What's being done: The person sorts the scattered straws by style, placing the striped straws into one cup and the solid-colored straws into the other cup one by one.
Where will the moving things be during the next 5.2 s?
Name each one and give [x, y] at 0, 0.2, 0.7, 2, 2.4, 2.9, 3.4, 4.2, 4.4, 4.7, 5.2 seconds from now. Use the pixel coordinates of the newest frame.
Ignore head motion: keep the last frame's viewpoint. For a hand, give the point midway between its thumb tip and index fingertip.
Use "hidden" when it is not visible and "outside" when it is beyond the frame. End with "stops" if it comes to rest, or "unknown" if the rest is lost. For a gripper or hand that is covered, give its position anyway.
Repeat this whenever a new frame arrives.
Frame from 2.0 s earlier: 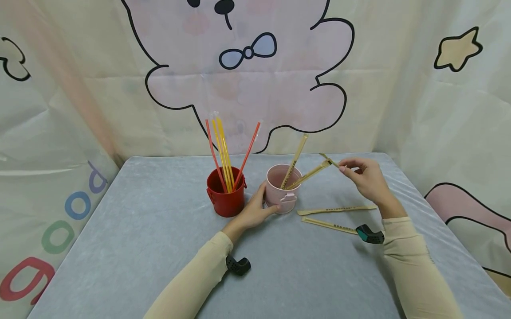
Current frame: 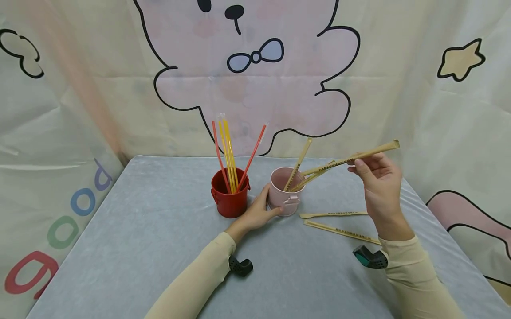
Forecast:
brown paper-wrapped straw: [350, 159] [342, 161] [319, 173] [311, 175] stops
brown paper-wrapped straw: [340, 214] [340, 214] [340, 214] [340, 214] [336, 213] [337, 209] [336, 202] [343, 178] [352, 169] [359, 162] [350, 165]
right hand: [361, 157] [354, 158] [327, 173] [336, 210] [340, 216] [341, 212] [339, 205] [346, 183] [353, 175] [358, 165] [344, 170]

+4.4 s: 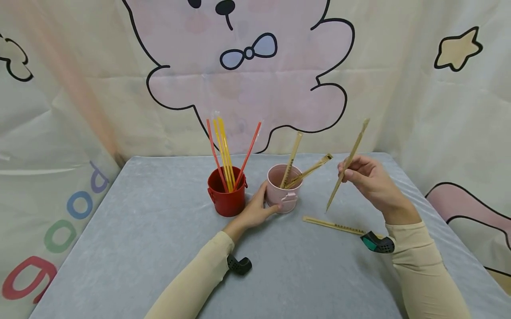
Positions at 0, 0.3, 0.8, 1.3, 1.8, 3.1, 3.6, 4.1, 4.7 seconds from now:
brown paper-wrapped straw: [347, 165] [354, 158] [345, 161] [329, 166] [318, 170] [310, 173] stops
brown paper-wrapped straw: [342, 228] [342, 228] [342, 228] [342, 228] [342, 228] [342, 228] [342, 229] [342, 228] [336, 218]
right hand: [349, 171] [354, 161] [340, 166] [325, 168] [314, 177] [324, 213] [335, 229] [338, 229] [335, 220]

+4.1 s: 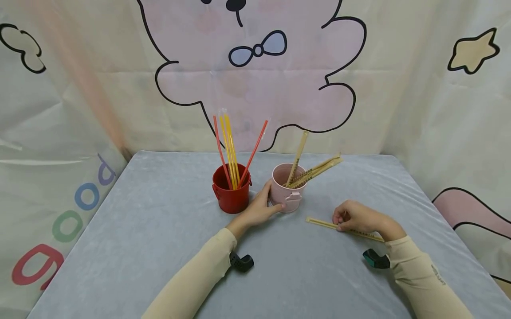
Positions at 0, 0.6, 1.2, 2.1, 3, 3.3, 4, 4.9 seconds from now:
brown paper-wrapped straw: [346, 229] [341, 219] [340, 211] [344, 183] [337, 155] [328, 158] [312, 163] [310, 165]
right hand: [342, 230] [339, 221] [340, 210] [348, 182] [347, 152] [334, 156] [320, 164] [315, 169]

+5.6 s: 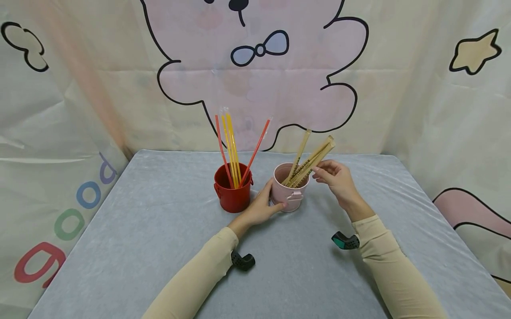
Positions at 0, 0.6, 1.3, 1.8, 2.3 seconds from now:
left hand: [287, 190] [285, 189] [282, 179] [284, 176] [282, 166]

